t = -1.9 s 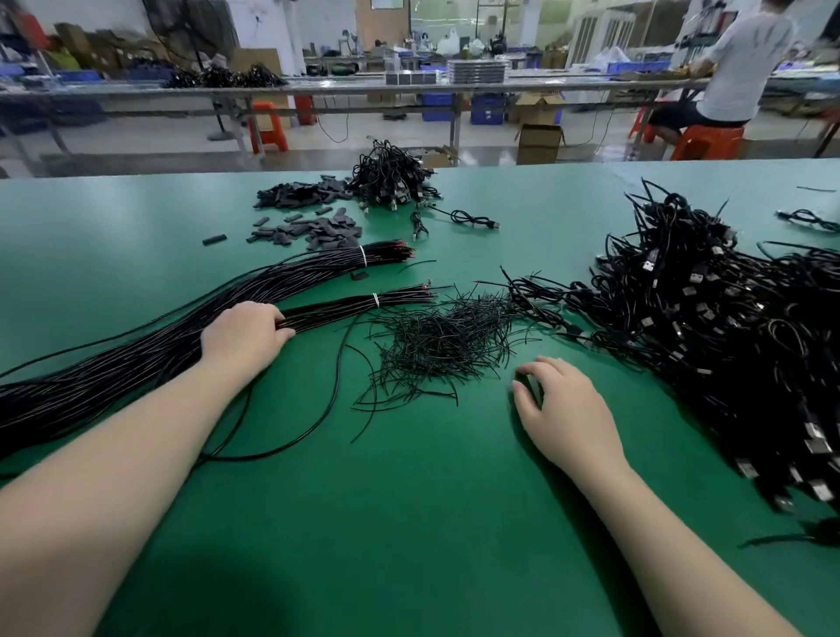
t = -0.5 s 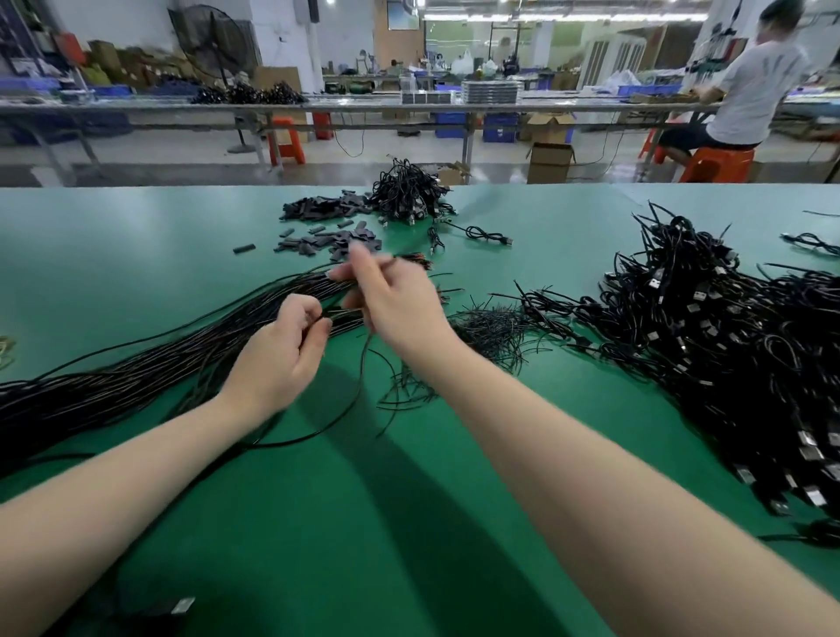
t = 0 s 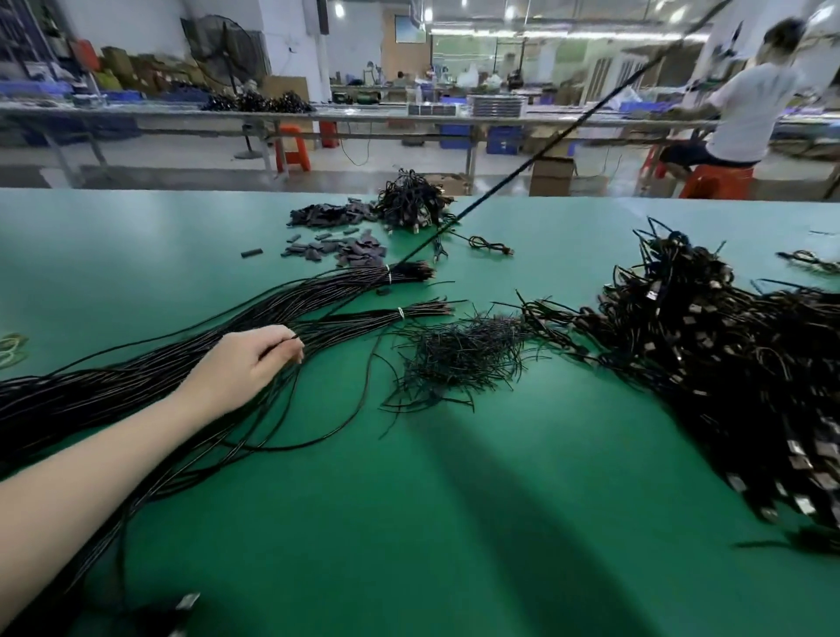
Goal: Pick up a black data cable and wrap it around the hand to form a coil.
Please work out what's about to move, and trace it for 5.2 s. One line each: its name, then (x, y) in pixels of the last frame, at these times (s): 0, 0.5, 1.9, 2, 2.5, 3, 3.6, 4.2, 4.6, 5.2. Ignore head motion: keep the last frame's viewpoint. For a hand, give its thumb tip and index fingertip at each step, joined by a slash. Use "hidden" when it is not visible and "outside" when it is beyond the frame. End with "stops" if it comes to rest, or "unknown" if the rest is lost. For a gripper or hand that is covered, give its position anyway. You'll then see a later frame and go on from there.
black USB data cable: (459, 217) (545, 329) (503, 338) (478, 341) (473, 349) (458, 329) (482, 359) (486, 360) (483, 346) (503, 407)
left hand: (300, 338)/(300, 360) (498, 293)/(504, 291) (501, 336)/(513, 395) (487, 305)/(517, 340) (485, 308)/(515, 341) (452, 263)/(479, 288) (490, 308)/(501, 341) (487, 311)/(504, 341) (476, 312)/(473, 359) (479, 421)/(472, 414)

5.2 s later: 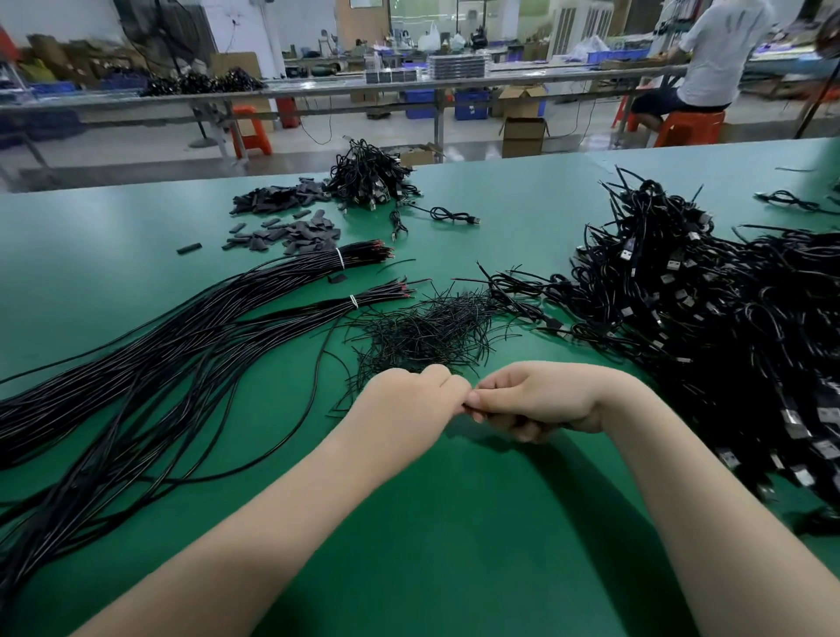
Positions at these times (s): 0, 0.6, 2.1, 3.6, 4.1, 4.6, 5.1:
black USB data cable: (466, 401) (387, 329) (471, 389) (411, 341) (423, 362) (418, 368) (413, 370)
thin black twist tie: hidden (457, 365) (451, 377) (417, 357) (437, 356) (433, 361) (426, 357)
left hand: (441, 418)/(432, 412) (380, 337)/(386, 369) (480, 397)/(449, 401) (405, 334)/(424, 358) (433, 353)/(438, 351) (427, 354)/(437, 358) (425, 356)/(438, 362)
right hand: (461, 394)/(480, 418) (453, 363)/(454, 352) (440, 358)/(450, 364) (417, 363)/(413, 366) (439, 356)/(443, 373) (437, 354)/(441, 372) (435, 337)/(416, 344)

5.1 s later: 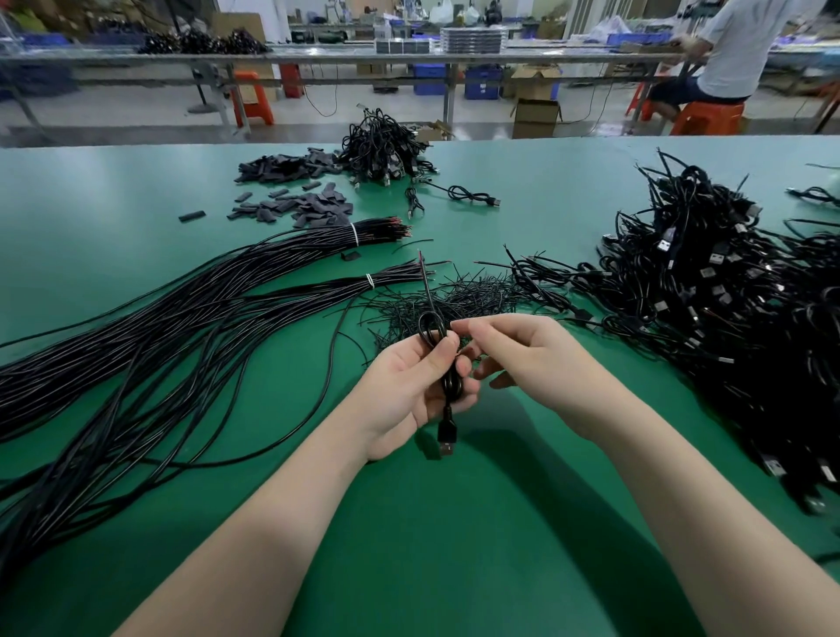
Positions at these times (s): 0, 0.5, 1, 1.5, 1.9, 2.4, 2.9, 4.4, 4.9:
black USB data cable: (444, 359) (454, 370) (447, 361) (438, 363) (437, 361) (448, 359) (453, 358) (468, 349) (478, 355)
thin black twist tie: (457, 345) (468, 361) (456, 343) (452, 350) (453, 349) (456, 345) (465, 346) (483, 352) (491, 360)
left hand: (457, 344)/(471, 351) (468, 362)/(491, 367) (455, 342)/(467, 337) (453, 350)/(460, 349) (453, 352)/(461, 348) (455, 346)/(465, 343) (461, 358)/(466, 347) (475, 361)/(483, 336) (480, 371)/(478, 339)
right hand: (468, 324)/(446, 331) (469, 333)/(462, 357) (464, 332)/(469, 344) (446, 354)/(443, 360) (449, 353)/(451, 356) (458, 344)/(466, 343) (469, 345)/(468, 344) (471, 321)/(473, 366) (489, 340)/(478, 380)

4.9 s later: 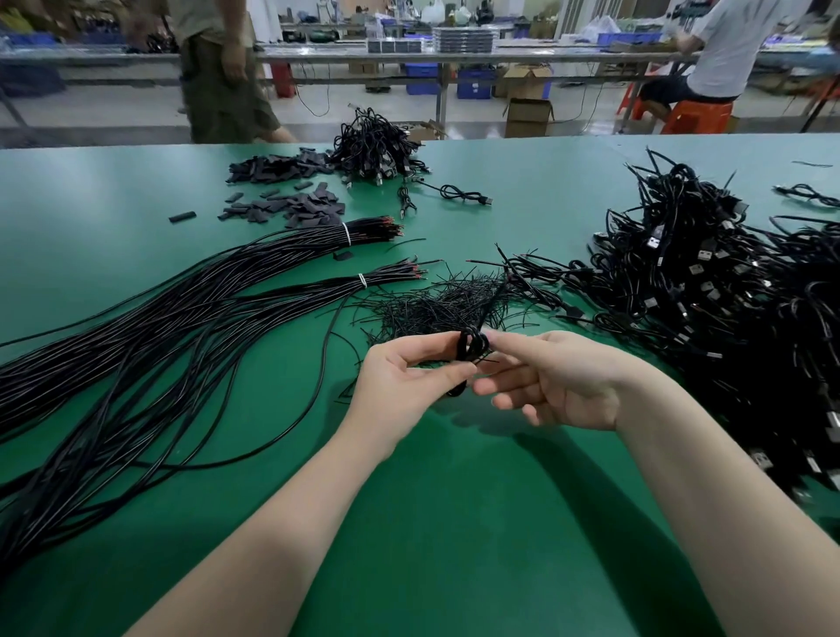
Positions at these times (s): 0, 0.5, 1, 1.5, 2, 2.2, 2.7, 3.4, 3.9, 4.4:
black USB data cable: (469, 353) (456, 351) (460, 354) (442, 345) (439, 344) (445, 349) (435, 346) (438, 343) (444, 351) (444, 356)
thin black twist tie: (482, 357) (468, 357) (471, 357) (453, 345) (451, 343) (458, 348) (439, 342) (447, 339) (447, 340) (445, 347)
left hand: (471, 369)/(469, 337) (460, 359)/(462, 334) (463, 367)/(461, 339) (449, 344)/(453, 329) (447, 352)/(450, 324) (452, 357)/(454, 330) (440, 335)/(447, 330) (440, 337)/(438, 317) (444, 332)/(467, 342) (443, 343)/(467, 347)
right hand: (478, 337)/(469, 377) (471, 359)/(463, 376) (471, 361)/(476, 383) (459, 349)/(461, 346) (446, 332)/(455, 359) (456, 343)/(454, 350) (456, 345)/(450, 340) (448, 333)/(450, 344) (459, 342)/(447, 337) (446, 347)/(438, 344)

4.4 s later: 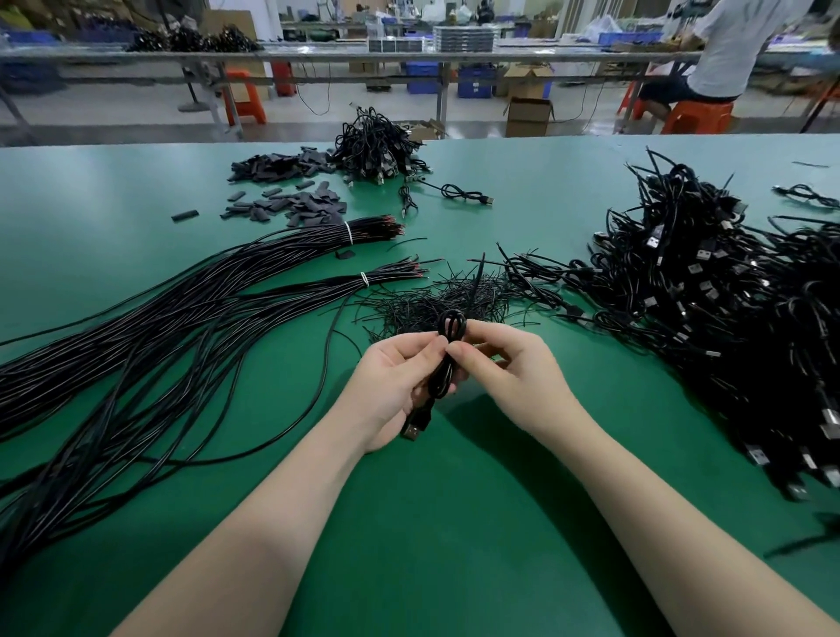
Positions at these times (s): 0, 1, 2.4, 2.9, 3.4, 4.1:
black USB data cable: hidden hidden (250, 240) (164, 267) (470, 366) (424, 316)
left hand: (445, 341)/(469, 345) (392, 319)/(407, 301) (212, 357)/(221, 361) (139, 276)/(158, 273) (430, 117)/(447, 143) (423, 219)/(461, 256)
right hand: (449, 345)/(440, 341) (603, 282)/(618, 255) (282, 126)/(309, 114) unknown

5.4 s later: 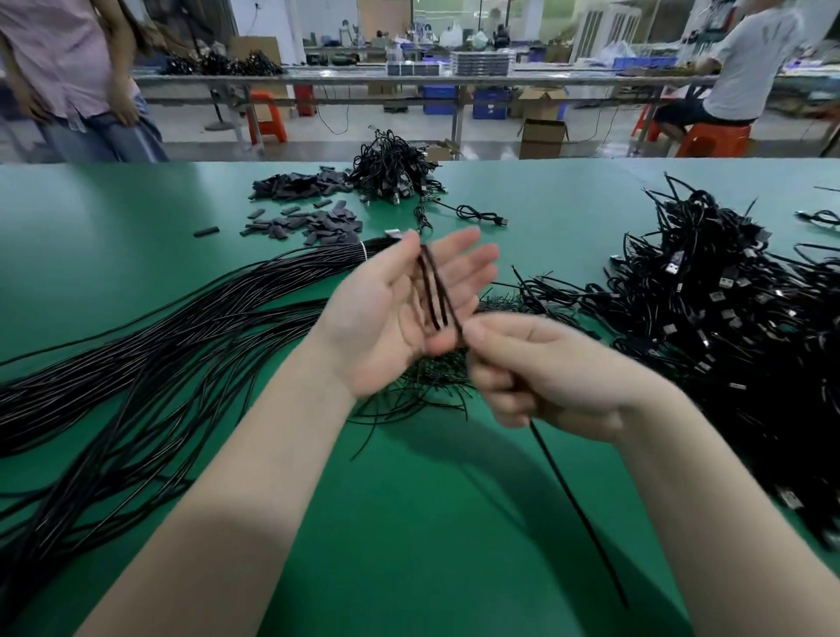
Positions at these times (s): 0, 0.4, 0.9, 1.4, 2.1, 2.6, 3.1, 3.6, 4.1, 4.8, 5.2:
black USB data cable: (440, 299) (447, 356) (431, 295) (470, 332) (503, 369) (527, 440) (521, 473) (511, 419) (456, 380) (468, 385) (482, 375)
left hand: (420, 234)/(486, 240) (481, 307)/(509, 357) (412, 237)/(438, 246) (471, 271)/(490, 294) (500, 395)/(521, 334) (545, 489)/(516, 408) (541, 523)/(499, 440) (469, 418)/(477, 409) (447, 377)/(434, 371) (465, 384)/(443, 388) (473, 380)/(456, 388)
right hand: (461, 327)/(439, 356) (518, 274)/(518, 322) (462, 329)/(468, 366) (445, 330)/(450, 346) (486, 370)/(504, 397) (505, 431)/(530, 461) (497, 467)/(525, 518) (485, 432)/(506, 447) (495, 346)/(494, 350) (485, 364)/(486, 359) (500, 352)/(493, 355)

